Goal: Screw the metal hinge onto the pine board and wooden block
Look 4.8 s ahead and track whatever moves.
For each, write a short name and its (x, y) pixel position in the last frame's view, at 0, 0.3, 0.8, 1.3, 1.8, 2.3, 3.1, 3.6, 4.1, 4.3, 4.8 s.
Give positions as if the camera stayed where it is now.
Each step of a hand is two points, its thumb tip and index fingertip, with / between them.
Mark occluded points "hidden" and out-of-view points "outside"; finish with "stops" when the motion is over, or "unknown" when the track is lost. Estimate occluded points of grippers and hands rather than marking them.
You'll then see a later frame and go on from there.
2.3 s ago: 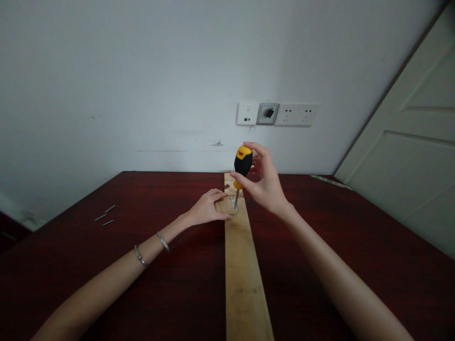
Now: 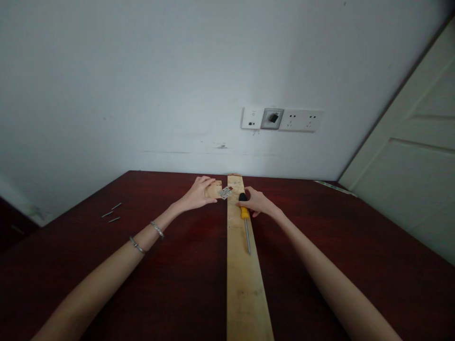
small wooden block: (214, 190) (216, 189) (220, 184) (220, 187) (220, 187) (203, 183) (141, 201) (143, 201) (139, 203) stops
metal hinge: (225, 193) (226, 193) (230, 187) (230, 188) (230, 187) (231, 178) (220, 180) (221, 183) (217, 187) (217, 190) (221, 191)
left hand: (217, 203)/(218, 181) (218, 201)/(220, 180) (223, 196)/(223, 177) (224, 199)/(226, 179) (223, 199)/(225, 180) (205, 192)/(205, 177) (145, 208)/(143, 196) (144, 208)/(145, 195) (169, 198)/(176, 185) (202, 202)/(205, 178) (221, 198)/(221, 179)
right hand: (236, 204)/(242, 191) (239, 191)/(244, 183) (232, 181)/(233, 188) (231, 183)/(234, 191) (231, 183)/(234, 188) (234, 172)/(235, 179) (222, 174)/(224, 181) (222, 175)/(224, 182) (218, 180)/(218, 187) (217, 182)/(220, 190) (220, 182)/(225, 191)

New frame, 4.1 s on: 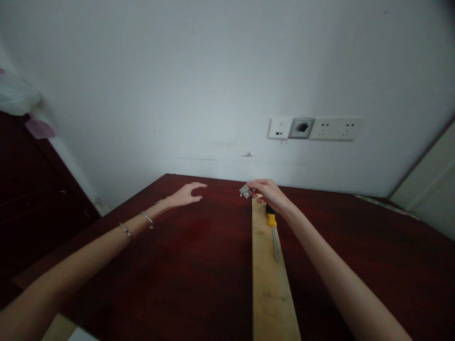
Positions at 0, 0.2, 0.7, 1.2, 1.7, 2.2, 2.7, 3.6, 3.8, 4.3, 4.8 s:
metal hinge: (245, 190) (246, 194) (250, 194) (250, 195) (251, 196) (228, 203) (168, 226) (159, 236) stops
metal screw: (241, 195) (241, 197) (243, 196) (246, 195) (247, 193) (209, 179) (142, 210) hidden hidden (131, 226) (131, 226)
left hand: (201, 198)/(206, 187) (232, 203)/(234, 182) (249, 201)/(248, 184) (249, 198)/(245, 193) (249, 198)/(248, 196) (210, 180)/(210, 181) (143, 209)/(142, 211) (135, 226)/(134, 228) (135, 226)/(134, 228) (144, 211)/(141, 215) (205, 192)/(208, 191)
right hand: (246, 184)/(246, 191) (245, 186)/(248, 194) (249, 186)/(253, 195) (247, 188)/(252, 197) (248, 188)/(250, 196) (227, 195)/(229, 202) (167, 219)/(171, 224) (158, 233)/(161, 233) (159, 233)/(162, 234) (169, 221)/(172, 222) (260, 200)/(272, 194)

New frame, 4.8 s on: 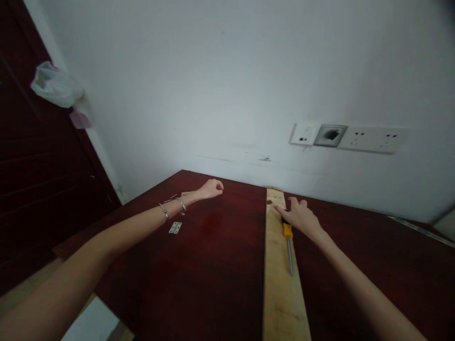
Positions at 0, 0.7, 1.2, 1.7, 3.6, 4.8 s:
yellow and black screwdriver: (288, 236) (331, 240) (313, 237) (296, 234) (204, 208) (204, 206)
long pine board: (282, 268) (285, 263) (287, 253) (225, 169) (164, 186) (161, 188)
left hand: (219, 191)/(222, 190) (272, 226)/(293, 236) (265, 221)/(288, 227) (194, 173)/(208, 161) (160, 195)/(158, 191) (169, 190)/(174, 184)
right hand: (276, 206)/(288, 202) (317, 216)/(317, 219) unknown

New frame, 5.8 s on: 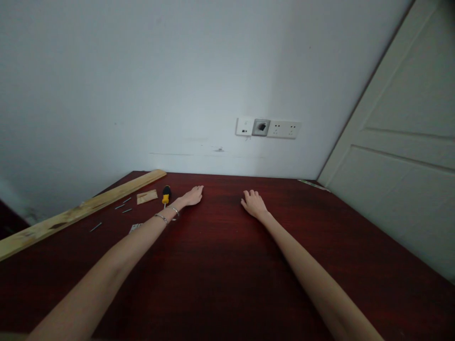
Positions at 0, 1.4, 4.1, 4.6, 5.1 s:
long pine board: (96, 204) (96, 204) (100, 203) (129, 180) (197, 190)
left hand: (201, 194)/(203, 187) (200, 195)/(203, 191) (36, 253)/(47, 232) (46, 216)/(70, 190) (144, 174)/(158, 167)
right hand: (243, 199)/(245, 194) (246, 201)/(246, 199) (144, 189)/(138, 185) (165, 183)/(158, 171) (207, 205)/(211, 190)

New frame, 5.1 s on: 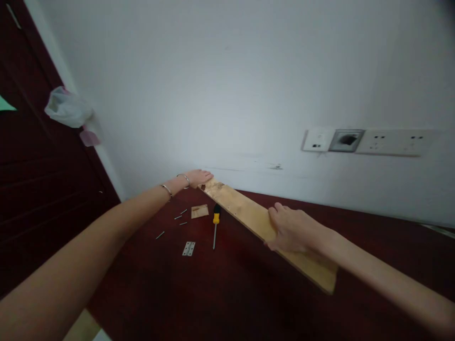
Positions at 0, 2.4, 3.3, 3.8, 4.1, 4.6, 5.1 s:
small wooden block: (200, 211) (200, 211) (200, 211) (200, 211) (200, 211) (200, 212) (212, 195)
long pine board: (256, 219) (315, 291) (320, 302) stops
left hand: (199, 187)/(211, 181) (299, 210)/(306, 215) (212, 189)/(220, 183) (187, 216)/(192, 202) (192, 218)/(195, 204) (192, 218)/(195, 211) (202, 203)/(209, 190)
right hand: (268, 242)/(272, 221) (312, 318)/(342, 312) (344, 256)/(329, 239) (221, 215)/(216, 192) (209, 219)/(202, 198) (209, 218)/(204, 205) (220, 202)/(218, 186)

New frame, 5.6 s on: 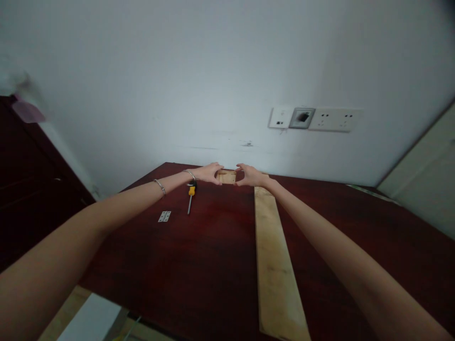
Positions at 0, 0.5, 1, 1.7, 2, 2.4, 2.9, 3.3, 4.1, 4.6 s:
small wooden block: (227, 176) (237, 191) (236, 198) (237, 204) (238, 207) stops
left hand: (221, 185)/(225, 171) (229, 199)/(234, 187) (229, 206)/(234, 193) (230, 212)/(234, 200) (230, 215)/(235, 201) (232, 217)/(236, 203) (234, 218)/(235, 204) (236, 208)/(236, 200) (233, 200)/(233, 196) (217, 184)/(217, 181)
right hand: (236, 185)/(236, 166) (248, 191)/(254, 174) (265, 190)/(268, 184) (268, 198)/(269, 192) (268, 199)/(270, 192) (268, 199)/(270, 192) (268, 199)/(271, 192) (269, 198)/(269, 192) (271, 198)/(269, 193) (274, 198)/(272, 193)

